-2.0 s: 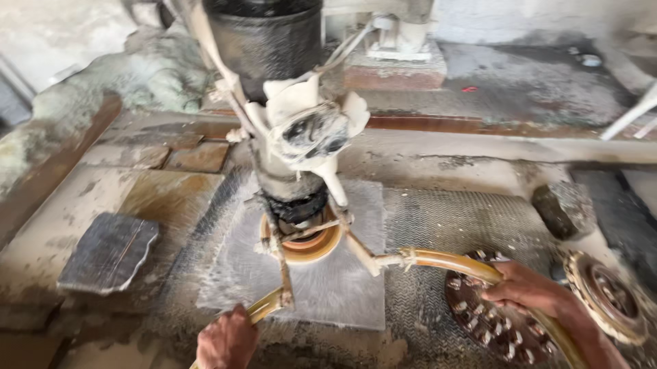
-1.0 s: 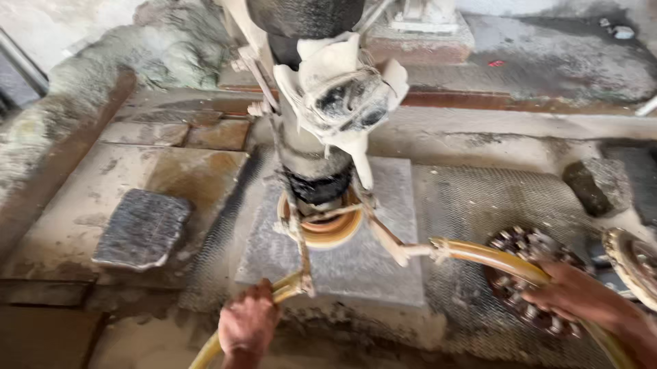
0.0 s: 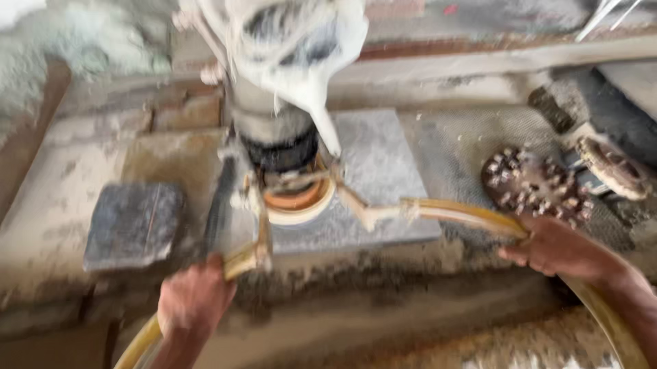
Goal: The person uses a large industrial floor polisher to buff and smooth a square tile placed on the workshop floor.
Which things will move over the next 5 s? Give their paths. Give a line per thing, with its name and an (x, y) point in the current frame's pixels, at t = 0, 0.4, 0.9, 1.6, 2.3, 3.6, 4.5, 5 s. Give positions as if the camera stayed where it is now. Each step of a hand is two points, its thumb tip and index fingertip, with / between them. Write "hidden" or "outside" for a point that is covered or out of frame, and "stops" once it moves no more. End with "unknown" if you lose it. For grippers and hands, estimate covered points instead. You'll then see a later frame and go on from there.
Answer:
industrial polisher with yellow handlebar: (280, 136) (278, 140) (247, 156) (246, 158) (230, 173) (234, 191) (260, 183) (284, 202)
left hand: (232, 281)/(213, 270) (234, 275)/(216, 268) (181, 312)/(161, 300) (189, 308)/(169, 291) (164, 332)/(143, 328) (149, 353)/(131, 332) (183, 358)/(165, 325) outside/(202, 346)
right hand: (499, 251)/(508, 245) (505, 248)/(512, 208) (491, 297)/(507, 286) (412, 267)/(415, 253) (376, 284)/(388, 275) (391, 319)/(403, 301) (434, 318)/(441, 303) (445, 314)/(448, 298)

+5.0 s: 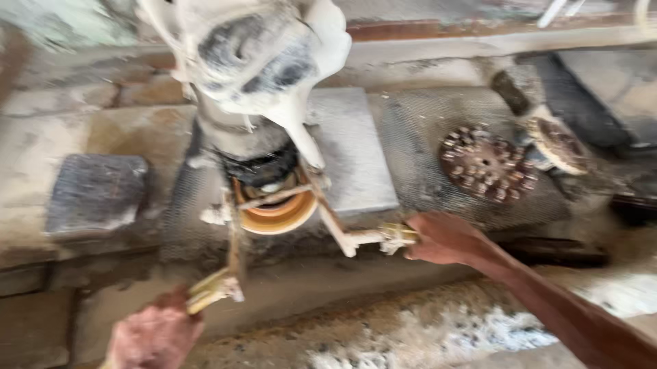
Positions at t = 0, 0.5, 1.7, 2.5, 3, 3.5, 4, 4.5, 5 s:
industrial polisher with yellow handlebar: (255, 152) (257, 146) (292, 102) (230, 80) (219, 89) (221, 93) (219, 81) (212, 65) (210, 49)
left hand: (194, 312)/(179, 287) (194, 300)/(180, 284) (261, 236)/(254, 242) (170, 218)/(159, 212) (152, 218)/(146, 217) (145, 241)/(136, 237) (140, 221)/(126, 218) (145, 200)/(131, 197) (138, 181)/(132, 181)
right hand: (402, 249)/(406, 237) (417, 252)/(425, 239) (461, 180)/(456, 159) (384, 169)/(380, 152) (379, 179)/(371, 164) (377, 200)/(372, 191) (385, 197)/(374, 196) (358, 165)/(352, 154) (345, 143)/(345, 132)

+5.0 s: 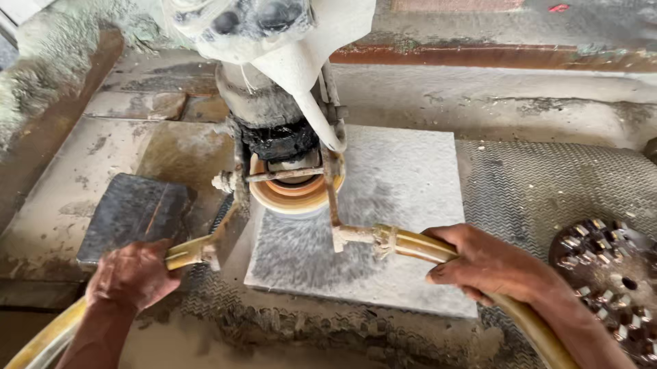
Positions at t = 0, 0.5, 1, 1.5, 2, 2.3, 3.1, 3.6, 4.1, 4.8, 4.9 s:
industrial polisher with yellow handlebar: (275, 123) (296, 110) (320, 98) (306, 101) (288, 107) (294, 104) (274, 123) (273, 127) (291, 108) (313, 74) (314, 70)
left hand: (173, 266)/(170, 260) (214, 242)/(207, 242) (254, 226)/(251, 226) (225, 222)/(215, 225) (196, 241)/(191, 236) (205, 239)/(208, 229) (175, 284)/(150, 284) (166, 284)/(169, 276) (188, 251)/(181, 254) (231, 207)/(219, 202) (239, 195)/(229, 195)
right hand: (429, 278)/(430, 247) (452, 235)/(451, 216) (484, 206)/(485, 186) (456, 222)/(452, 202) (436, 253)/(434, 233) (450, 243)/(445, 221) (430, 292)/(418, 272) (433, 299)/(421, 270) (446, 250)/(435, 232) (449, 186)/(443, 170) (451, 180)/(448, 169)

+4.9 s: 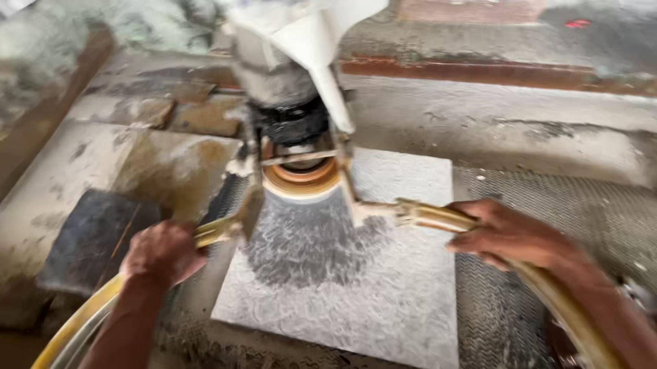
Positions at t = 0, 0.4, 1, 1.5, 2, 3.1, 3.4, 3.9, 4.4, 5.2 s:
industrial polisher with yellow handlebar: (286, 108) (283, 112) (263, 130) (258, 150) (251, 152) (274, 113) (296, 109) (294, 106) (281, 108) (308, 110)
left hand: (200, 247)/(191, 245) (187, 245)/(181, 251) (170, 270)/(165, 263) (149, 301)/(149, 299) (142, 301)/(133, 293) (181, 252)/(174, 251) (215, 237)/(213, 241) (207, 232)/(203, 238) (182, 237)/(170, 247) (226, 254)/(217, 263)
right hand: (445, 245)/(444, 226) (444, 250)/(440, 228) (434, 292)/(431, 269) (437, 332)/(432, 301) (423, 351)/(417, 324) (442, 259)/(445, 242) (472, 235)/(471, 211) (462, 234)/(460, 213) (438, 255)/(439, 231) (481, 240)/(473, 221)

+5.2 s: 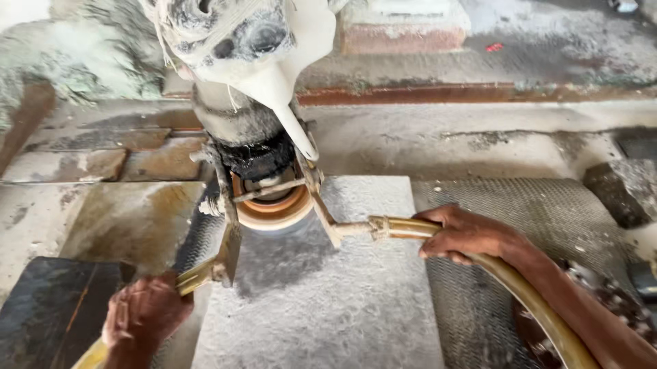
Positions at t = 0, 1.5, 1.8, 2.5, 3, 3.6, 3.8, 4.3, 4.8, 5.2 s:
industrial polisher with yellow handlebar: (253, 144) (263, 123) (272, 123) (338, 123) (352, 120) (352, 117) (353, 114) (361, 116) (358, 126) (365, 131)
left hand: (177, 293)/(167, 304) (205, 257)/(202, 254) (205, 254)/(195, 261) (287, 266)/(275, 271) (331, 262)/(319, 266) (322, 247)/(314, 254) (317, 244)/(308, 254) (330, 250)/(320, 257) (337, 274)/(327, 274) (338, 277)/(324, 281)
right hand: (420, 252)/(413, 234) (427, 218)/(421, 201) (433, 222)/(422, 206) (502, 204)/(479, 187) (512, 186)/(493, 171) (510, 186)/(491, 168) (515, 185)/(494, 171) (519, 178)/(497, 166) (532, 198)/(511, 179) (529, 196)/(509, 180)

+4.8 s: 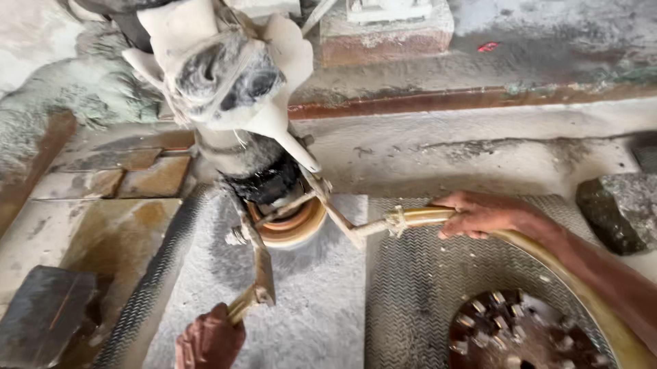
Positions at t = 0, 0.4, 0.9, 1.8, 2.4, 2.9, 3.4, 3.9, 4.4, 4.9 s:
industrial polisher with yellow handlebar: (256, 169) (258, 175) (248, 171) (223, 165) (238, 156) (247, 163) (227, 192) (211, 233) (209, 270) (190, 295)
left hand: (237, 319)/(227, 319) (233, 324)/(221, 327) (230, 314)/(227, 316) (185, 303)/(182, 306) (204, 288)/(199, 298) (223, 305)/(216, 312) (183, 366)/outside outside outside outside
right hand: (449, 237)/(437, 212) (438, 237)/(429, 216) (443, 229)/(429, 206) (408, 231)/(405, 203) (412, 217)/(406, 196) (443, 223)/(433, 200) (432, 273)/(416, 248) (461, 346)/(443, 306) outside/(464, 347) outside

